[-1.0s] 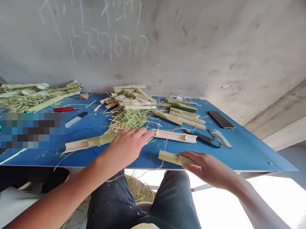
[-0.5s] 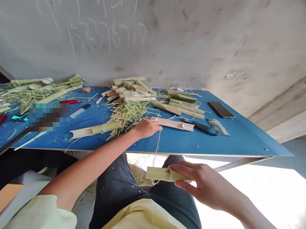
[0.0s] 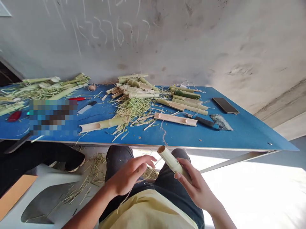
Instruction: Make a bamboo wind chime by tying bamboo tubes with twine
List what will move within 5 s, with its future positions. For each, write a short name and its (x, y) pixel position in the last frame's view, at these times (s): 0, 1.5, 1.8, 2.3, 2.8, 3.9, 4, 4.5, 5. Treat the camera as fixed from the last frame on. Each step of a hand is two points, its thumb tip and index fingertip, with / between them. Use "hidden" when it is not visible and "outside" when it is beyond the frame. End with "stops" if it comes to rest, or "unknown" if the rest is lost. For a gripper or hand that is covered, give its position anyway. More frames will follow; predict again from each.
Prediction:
short bamboo tube: (173, 163) (146, 171) (128, 163) (126, 167) (132, 167) (136, 168) (134, 166) (129, 170) (129, 169)
twine strand: (164, 134) (146, 143) (142, 140) (145, 141) (152, 139) (139, 141) (137, 142) (147, 140) (156, 139)
left hand: (149, 159)/(156, 161) (137, 168)/(145, 159) (128, 158)/(133, 156) (121, 158)/(133, 157) (130, 156)/(140, 161) (141, 160)/(140, 168) (140, 163)/(141, 167) (135, 159)/(139, 166) (133, 161)/(138, 163)
right hand: (176, 171)/(173, 162) (146, 179)/(146, 169) (131, 169)/(131, 164) (140, 147)/(138, 155) (146, 147)/(142, 151) (132, 167)/(129, 169) (137, 163)/(134, 168) (138, 160)/(137, 163) (139, 157)/(138, 158)

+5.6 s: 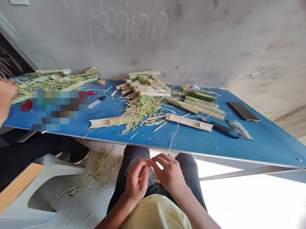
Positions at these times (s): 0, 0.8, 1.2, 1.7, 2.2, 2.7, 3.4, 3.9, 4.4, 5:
short bamboo tube: (142, 172) (144, 172) (145, 172) (148, 174) (145, 170) (149, 163) (148, 165) (148, 166) (150, 164) (152, 162)
left hand: (147, 166)/(152, 168) (148, 165)/(150, 165) (150, 164)/(153, 163) (137, 161)/(143, 168) (141, 157)/(144, 167) (142, 161)/(145, 166) (140, 155)/(146, 161) (141, 154)/(145, 160) (143, 154)/(141, 163) (143, 156)/(147, 162)
right hand: (150, 160)/(151, 164) (153, 163)/(151, 165) (154, 161)/(152, 166) (155, 160)/(157, 168) (152, 162)/(154, 169) (152, 163)/(157, 171) (154, 160)/(160, 172) (153, 157)/(155, 167) (157, 155)/(158, 166) (160, 157)/(157, 154)

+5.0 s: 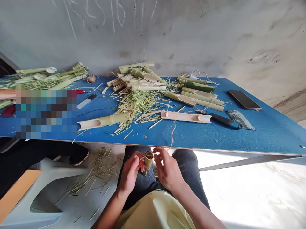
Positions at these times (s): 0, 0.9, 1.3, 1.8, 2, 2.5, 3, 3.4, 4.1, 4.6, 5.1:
short bamboo tube: (148, 162) (144, 161) (146, 163) (146, 171) (148, 171) (152, 172) (156, 172) (152, 171) (147, 170) stops
twine strand: (172, 139) (181, 144) (182, 145) (181, 139) (169, 137) (165, 136) (168, 135) (173, 138) stops
left hand: (138, 157)/(144, 161) (138, 165)/(138, 175) (140, 148)/(147, 152) (152, 154)/(150, 163) (150, 155)/(148, 164) (151, 152)/(150, 160) (157, 158)/(155, 167) (153, 163)/(156, 167) (151, 161)/(154, 161) (152, 161)/(155, 160) (155, 160)/(155, 158)
right hand: (156, 156)/(153, 153) (147, 163)/(142, 161) (148, 164)/(142, 164) (150, 171)/(144, 171) (147, 174)/(141, 173) (153, 170)/(144, 168) (158, 157)/(153, 156) (157, 158)/(156, 159) (158, 158)/(155, 162) (157, 155)/(156, 161) (157, 155)/(155, 161)

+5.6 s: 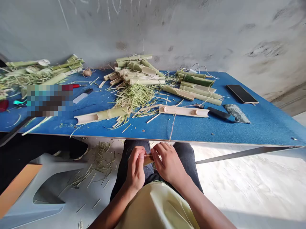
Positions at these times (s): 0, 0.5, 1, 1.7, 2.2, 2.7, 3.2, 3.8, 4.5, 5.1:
short bamboo tube: (147, 160) (142, 159) (140, 157) (144, 156) (145, 164) (142, 155) (144, 155) (141, 159) (140, 160) (150, 153)
twine strand: (172, 131) (171, 131) (171, 132) (171, 132) (170, 134) (169, 132) (169, 132) (168, 135) (169, 134) (182, 130)
left hand: (141, 152)/(146, 157) (139, 149)/(135, 162) (131, 144)/(136, 153) (144, 155)/(144, 162) (138, 160)/(144, 162) (139, 154)/(138, 161) (139, 156)/(139, 165) (133, 153)/(136, 158) (130, 148)/(133, 158) (146, 149)/(150, 153)
right hand: (153, 149)/(153, 157) (150, 151)/(153, 161) (148, 152)/(150, 161) (149, 154)/(150, 158) (150, 155)/(151, 161) (147, 155)/(144, 155) (146, 157)/(147, 163) (145, 158)/(146, 166) (147, 147)/(150, 158) (183, 147)/(179, 143)

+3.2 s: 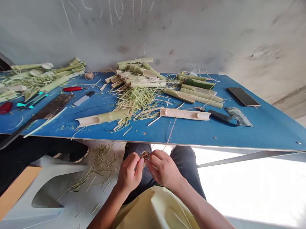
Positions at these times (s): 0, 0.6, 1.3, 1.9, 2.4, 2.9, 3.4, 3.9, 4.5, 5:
short bamboo tube: (145, 158) (142, 163) (140, 164) (151, 156) (159, 169) (143, 160) (146, 152) (203, 173) hidden (154, 225)
split bamboo crossbar: (185, 114) (185, 114) (185, 114) (185, 114) (180, 117) (187, 100) hidden hidden hidden hidden
long notched bamboo tube: (102, 118) (102, 118) (102, 118) (102, 118) (102, 118) (102, 118) (146, 110) (161, 168) (139, 154) (137, 152)
twine strand: (170, 135) (170, 138) (171, 137) (183, 134) (181, 141) (173, 134) (181, 47) hidden hidden hidden
left hand: (140, 160)/(140, 169) (134, 157)/(137, 161) (131, 151)/(134, 161) (147, 153)/(151, 157) (159, 171)/(157, 164) (144, 163)/(146, 157) (146, 160)/(146, 147) unknown
right hand: (147, 161)/(148, 167) (146, 162)/(147, 170) (148, 151)/(151, 162) (185, 151)/(180, 148) (192, 119)/(187, 114) (201, 102)/(200, 101) unknown

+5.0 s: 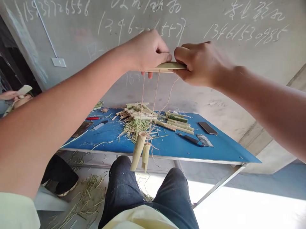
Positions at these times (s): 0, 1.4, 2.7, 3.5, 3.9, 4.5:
short bamboo tube: (146, 156) (149, 159) (151, 153) (154, 149) (157, 151) (157, 154)
split bamboo crossbar: (165, 67) (159, 77) (160, 83) (160, 87) (161, 88) (159, 92)
long notched bamboo tube: (138, 151) (141, 150) (143, 152) (144, 152) (147, 153) (148, 156)
left hand: (173, 50)/(160, 71) (166, 66)/(157, 71) (168, 49)/(171, 53) (192, 52)/(187, 58) (183, 63)/(187, 61) (153, 89)/(155, 91)
right hand: (176, 70)/(180, 69) (167, 80)/(166, 81) (169, 85)/(165, 76) (168, 91)/(161, 86) (169, 91)/(160, 87) (171, 95)/(159, 91)

